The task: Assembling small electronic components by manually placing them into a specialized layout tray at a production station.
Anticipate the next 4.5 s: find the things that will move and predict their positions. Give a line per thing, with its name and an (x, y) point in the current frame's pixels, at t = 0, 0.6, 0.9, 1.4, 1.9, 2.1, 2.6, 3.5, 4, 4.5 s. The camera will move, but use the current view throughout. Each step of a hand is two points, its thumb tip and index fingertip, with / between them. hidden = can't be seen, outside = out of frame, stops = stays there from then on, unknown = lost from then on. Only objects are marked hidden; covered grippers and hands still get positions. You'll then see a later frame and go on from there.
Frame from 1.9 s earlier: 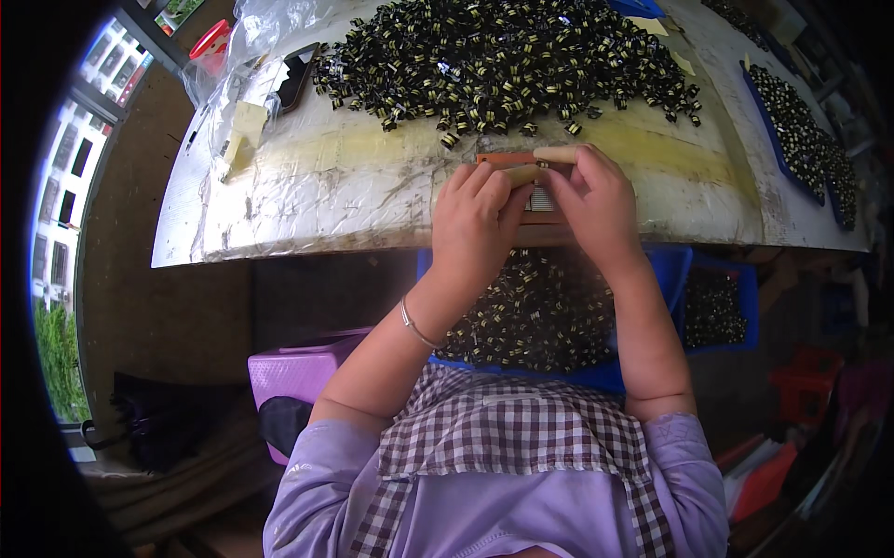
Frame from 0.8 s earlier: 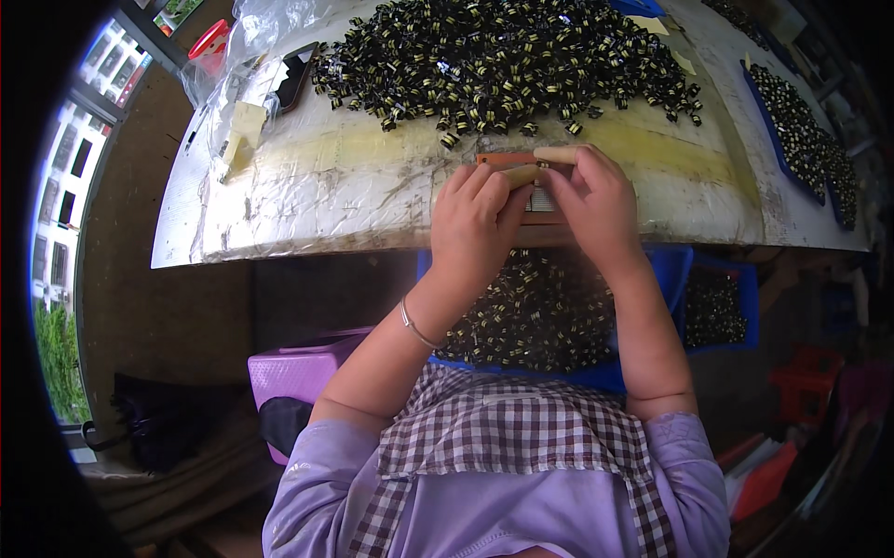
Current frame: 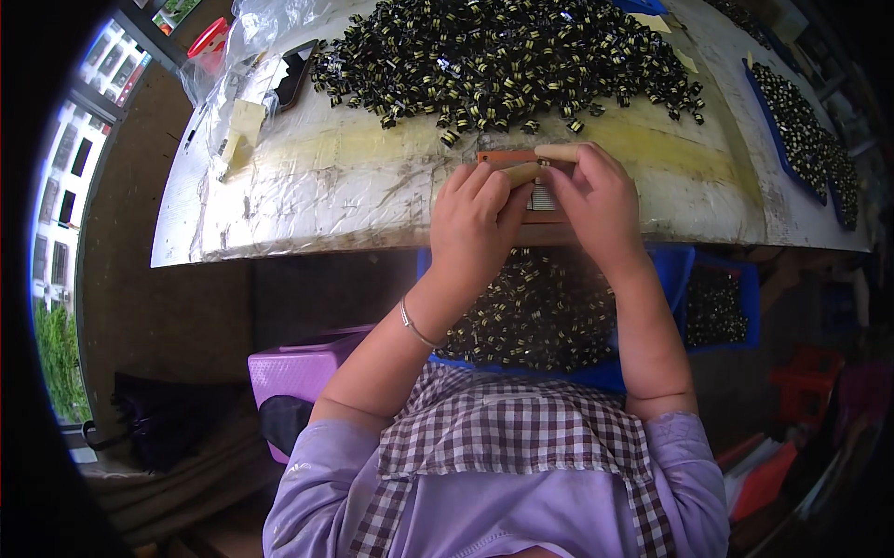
small black and yellow component: (448, 138) (448, 138) (448, 138) (448, 138) (448, 138) (448, 138) (452, 149) (494, 163) (518, 173) hidden
small black and yellow component: hidden hidden hidden hidden hidden hidden hidden hidden (574, 124) (569, 145)
left hand: (526, 188)/(512, 186) (519, 184)/(514, 172) (528, 182)/(523, 173) (526, 181)/(521, 174) (524, 184)/(522, 176) (526, 192)/(512, 190) (462, 153)/(453, 147) (457, 157)/(457, 141) (508, 177)/(509, 158) (526, 198)/(535, 180)
right hand: (549, 171)/(547, 150) (547, 170)/(549, 150) (550, 170)/(549, 150) (554, 173)/(552, 153) (561, 176)/(559, 156) (554, 181)/(551, 162) (546, 185)/(539, 171) (517, 208)/(519, 199) (576, 135)/(585, 121) (579, 152)/(574, 134)

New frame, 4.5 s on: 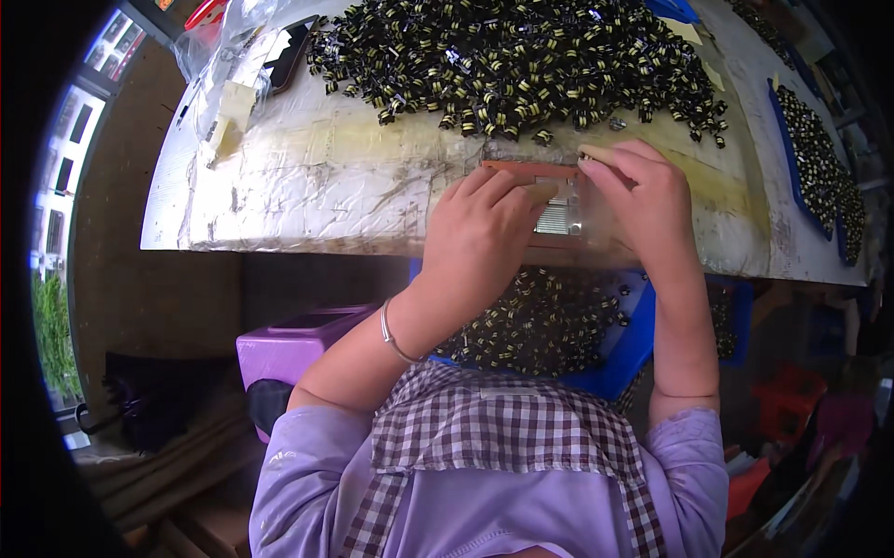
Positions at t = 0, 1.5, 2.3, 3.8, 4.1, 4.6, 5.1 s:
small black and yellow component: hidden (550, 139) (542, 193) hidden hidden hidden hidden
small black and yellow component: hidden hidden hidden (576, 174) (570, 171) (553, 182) (537, 193)
left hand: (531, 212)/(544, 195) (516, 201)/(520, 181) (520, 178)/(513, 170) (536, 207)/(544, 192) (501, 142)/(488, 127) (493, 145)/(489, 134) (511, 179)/(508, 170)
right hand: (593, 166)/(590, 145) (548, 148)/(557, 129) (555, 195)/(551, 173) (568, 176)/(577, 162) (563, 182)/(564, 162) (560, 192)/(555, 172) (551, 199)/(550, 183)

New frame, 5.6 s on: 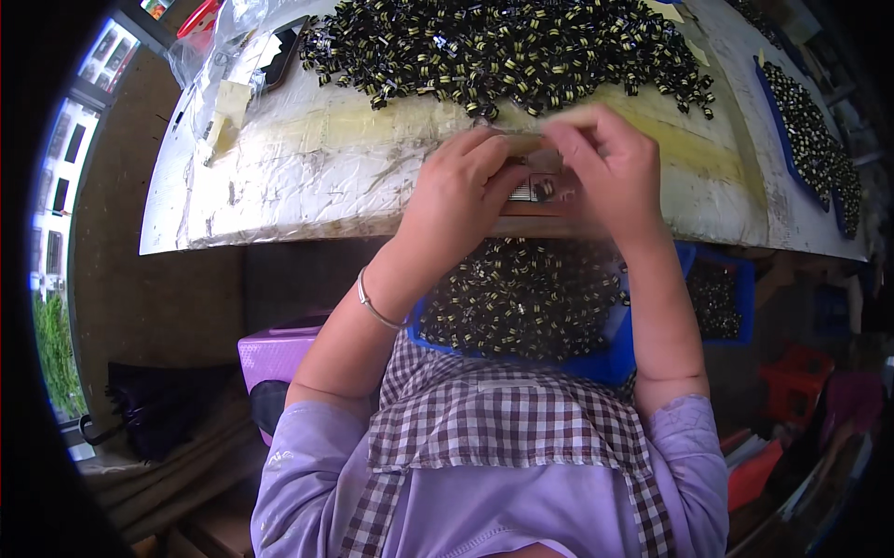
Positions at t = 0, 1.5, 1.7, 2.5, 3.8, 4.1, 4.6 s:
small black and yellow component: hidden (540, 133) (543, 136) (546, 135) (548, 149) (536, 162) (527, 174)
left hand: (521, 171)/(529, 149) (495, 143)/(478, 142) (491, 141)/(475, 142) (493, 146)/(482, 140) (499, 130)/(500, 118) (493, 129)/(499, 110) (497, 154)/(512, 132)
right hand: (536, 146)/(542, 132) (541, 137)/(540, 120) (537, 144)/(535, 126) (535, 143)/(539, 128) (552, 165)/(548, 140) (546, 172)/(545, 149) (543, 181)/(542, 164)

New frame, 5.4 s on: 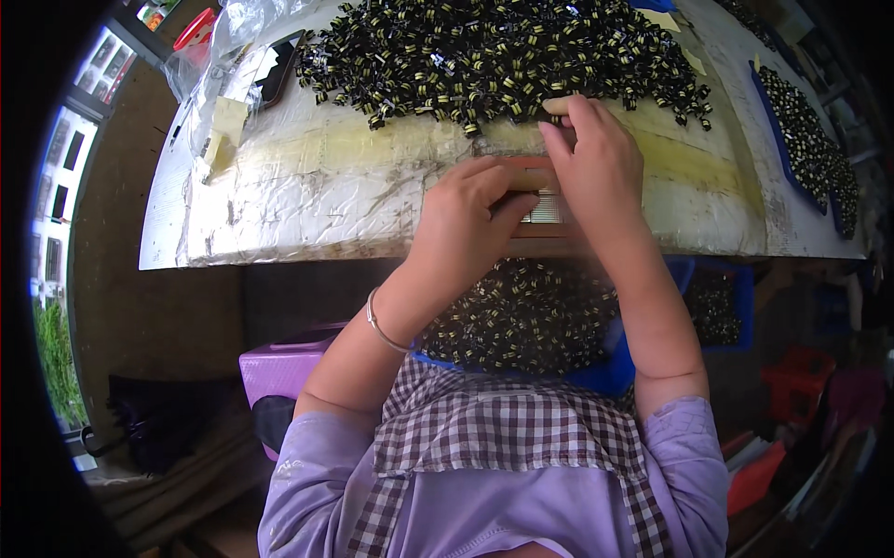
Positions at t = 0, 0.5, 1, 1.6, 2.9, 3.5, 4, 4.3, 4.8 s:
small black and yellow component: (557, 121) (555, 140) (553, 160) (526, 189) hidden hidden hidden hidden hidden
small black and yellow component: hidden hidden hidden hidden (547, 126) (561, 162) (538, 154) (546, 154) (543, 143)
left hand: (528, 205)/(530, 188) (525, 201)/(529, 185) (526, 194)/(529, 178) (479, 160)/(473, 143) (523, 205)/(525, 189) (542, 182)/(553, 150) (542, 109)/(543, 51) (493, 172)/(472, 94) (417, 300)/(411, 272)
right hand: (545, 124)/(552, 104) (559, 153)/(559, 136) (551, 171)/(550, 146) (534, 200)/(532, 179) (547, 137)/(551, 114) (546, 168)/(555, 149) (536, 161)/(542, 147) (540, 158)/(544, 143) (530, 143)/(534, 133)

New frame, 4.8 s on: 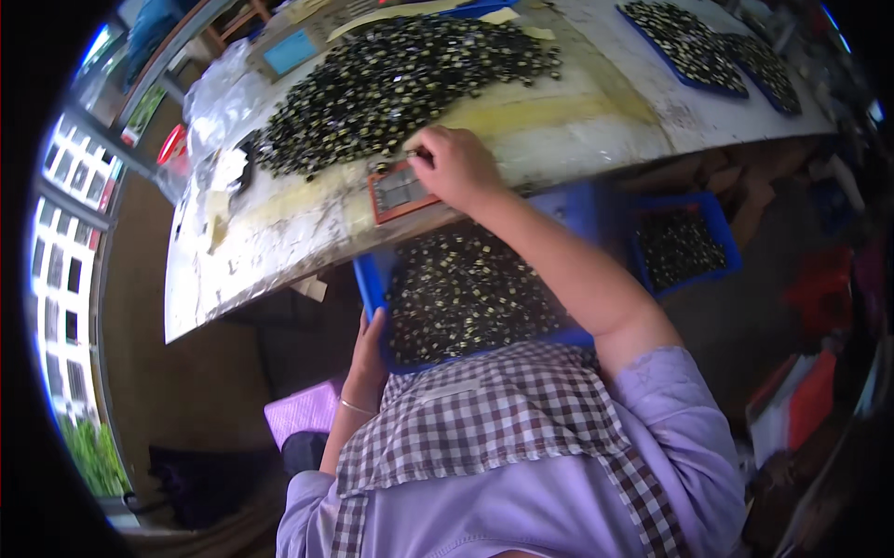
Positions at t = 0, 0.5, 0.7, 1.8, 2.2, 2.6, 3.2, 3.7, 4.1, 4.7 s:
small black and yellow component: (422, 152) (412, 157) (422, 153) (416, 190) (411, 191) hidden hidden hidden hidden hidden
small black and yellow component: hidden hidden hidden (396, 159) (396, 159) (396, 159) (437, 160) (413, 193) stops
left hand: (384, 309)/(381, 293) (378, 316)/(401, 311) (381, 316)/(399, 310) (382, 184)/(380, 167) (389, 189)/(373, 186) (399, 194)/(393, 184) (417, 195)/(412, 184) (325, 183)/(317, 177) (391, 190)/(388, 176) (397, 195)/(393, 179)
right hand: (412, 156)/(413, 148) (408, 160)/(411, 154) (414, 156)/(414, 148) (423, 192)/(417, 183) (419, 192)/(415, 182) (403, 162)/(391, 149) (439, 167)/(429, 152) (416, 194)/(415, 184) (417, 193)/(419, 181) (424, 192)/(418, 182)

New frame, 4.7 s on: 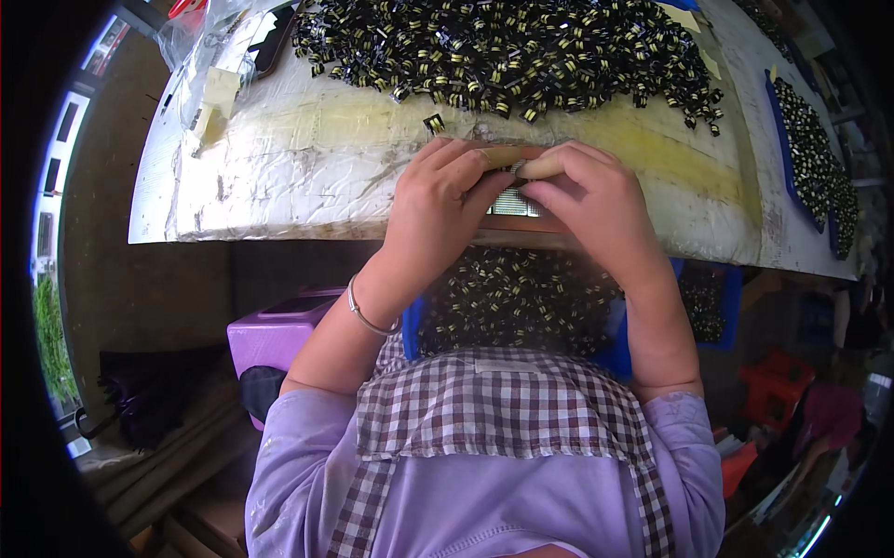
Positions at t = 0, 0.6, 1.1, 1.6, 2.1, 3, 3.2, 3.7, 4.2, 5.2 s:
small black and yellow component: (434, 124) (434, 124) (434, 124) (434, 124) (434, 124) (434, 124) (429, 118) (493, 162) (493, 175) hidden
small black and yellow component: hidden hidden hidden hidden (557, 139) (554, 139) (525, 178) (525, 182) (524, 184) hidden
left hand: (502, 179)/(508, 156) (506, 180)/(514, 155) (535, 193)/(539, 174) (525, 197)/(528, 178) (528, 192)/(526, 178) (509, 193)/(513, 174) (437, 125)/(438, 109) (489, 170)/(499, 137) (495, 184)/(511, 156) (534, 193)/(541, 174)
right hand: (535, 188)/(534, 173) (534, 180)/(538, 169) (529, 120)/(535, 106) (559, 130)/(561, 116) (553, 147)/(561, 126) (551, 153)/(556, 133) (534, 188)/(533, 168) (536, 191)/(537, 176) (538, 196)/(539, 179) (585, 166)/(595, 146)

